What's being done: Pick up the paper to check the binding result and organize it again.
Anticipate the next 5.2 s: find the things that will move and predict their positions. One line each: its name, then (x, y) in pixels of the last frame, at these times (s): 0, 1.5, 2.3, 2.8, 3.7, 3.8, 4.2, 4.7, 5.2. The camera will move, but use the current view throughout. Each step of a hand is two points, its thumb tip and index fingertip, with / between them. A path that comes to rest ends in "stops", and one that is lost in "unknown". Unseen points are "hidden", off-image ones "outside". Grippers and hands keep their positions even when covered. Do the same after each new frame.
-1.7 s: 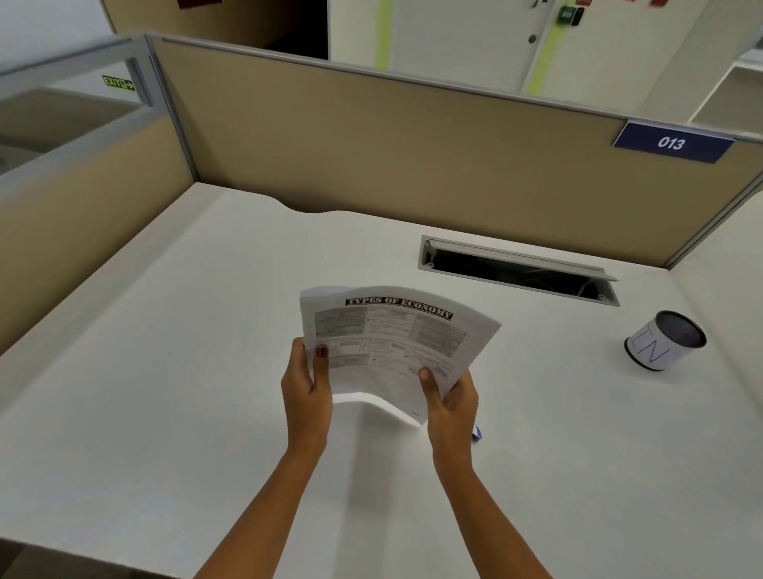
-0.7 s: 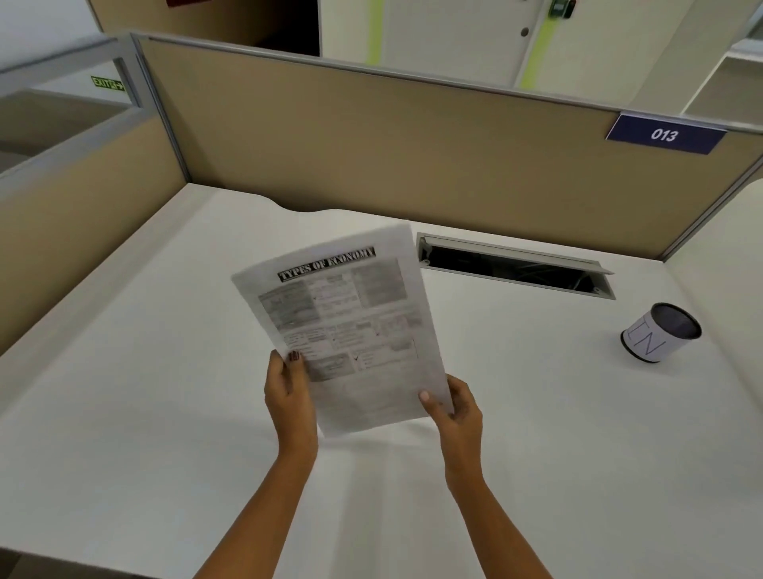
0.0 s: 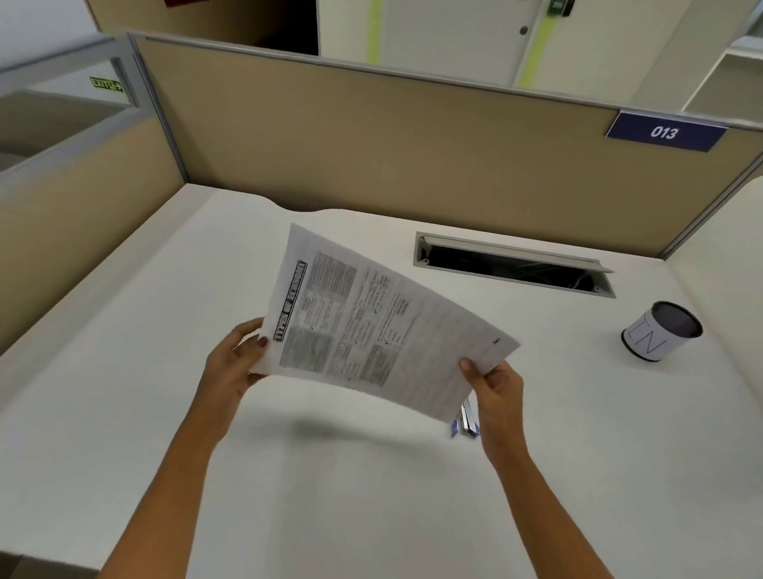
stack of printed paper sheets: (376, 331) (376, 356) (378, 360) (381, 359) (364, 340) (365, 335) (371, 327) (377, 322) (381, 322)
small silver and blue stapler: (465, 419) (465, 419) (465, 419) (465, 419) (450, 407) (452, 413) (440, 432) (413, 448) (411, 446)
left hand: (265, 339)/(270, 321) (297, 371)/(293, 352) (318, 394)/(318, 394) (348, 408)/(346, 392) (344, 396)/(335, 376) (345, 393)/(335, 373) (353, 385)/(342, 365) stops
right hand: (462, 361)/(462, 364) (436, 386)/(437, 388) (436, 391)/(445, 392) (398, 408)/(411, 380) (466, 412)/(478, 404) (473, 410)/(475, 401) (450, 413)/(433, 409) (397, 431)/(392, 425) (395, 426)/(394, 420)

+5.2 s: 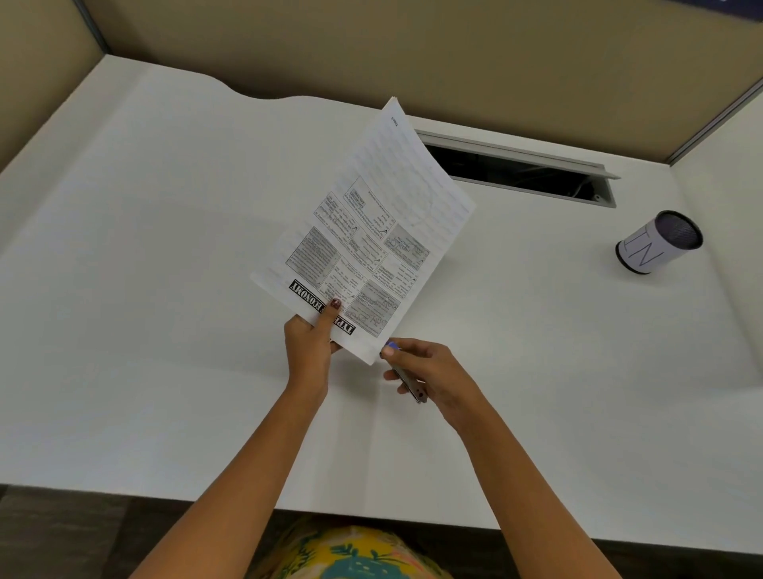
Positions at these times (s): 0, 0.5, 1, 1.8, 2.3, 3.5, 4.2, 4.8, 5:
stack of printed paper sheets: (366, 234) (364, 234) (375, 239) (359, 239) (371, 239) (383, 242) (376, 240) (379, 248) (380, 249)
small silver and blue stapler: (405, 374) (405, 372) (407, 374) (425, 380) (412, 383) (407, 385) (426, 376) (509, 348) (509, 348)
left hand: (337, 303)/(323, 283) (335, 302)/(330, 292) (341, 308)/(332, 296) (338, 305)/(329, 288) (343, 306)/(336, 289) (351, 311)/(337, 298) (345, 308)/(335, 294) (349, 309)/(341, 293) (350, 308)/(342, 292)
right hand: (384, 347)/(382, 340) (385, 343)/(377, 340) (382, 346)/(384, 337) (397, 342)/(395, 352) (399, 339)/(380, 358) (385, 354)/(378, 357) (408, 340)/(405, 338) (497, 336)/(511, 345) (494, 338)/(518, 344)

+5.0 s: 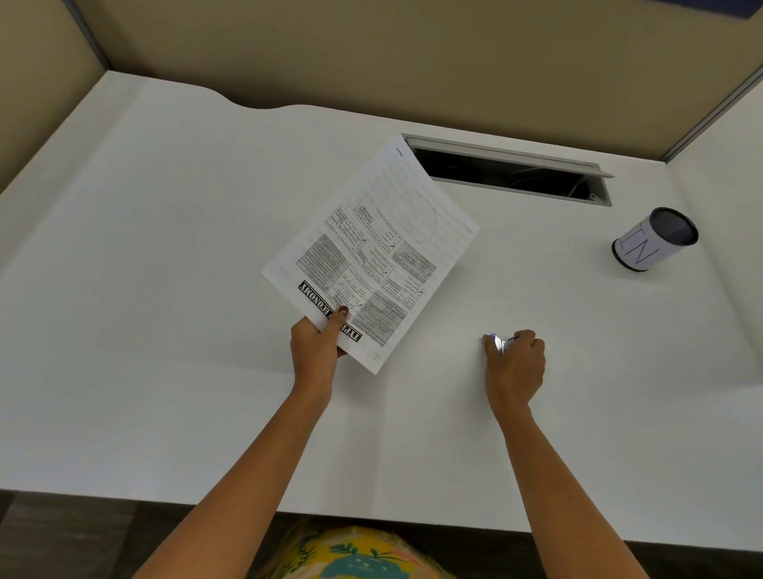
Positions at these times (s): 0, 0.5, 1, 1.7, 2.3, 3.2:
stack of printed paper sheets: (373, 252) (422, 273) (413, 285) (424, 242) (396, 204) (347, 187)
left hand: (345, 310)/(337, 295) (357, 293)/(354, 285) (347, 255)/(356, 270) (351, 273)/(358, 260) (335, 227)/(347, 231) (298, 187)/(289, 174)
right hand: (490, 338)/(515, 343) (488, 285)/(512, 253) (479, 254)/(475, 255) (459, 271)/(458, 269) (429, 215)/(427, 206) (384, 190)/(397, 178)

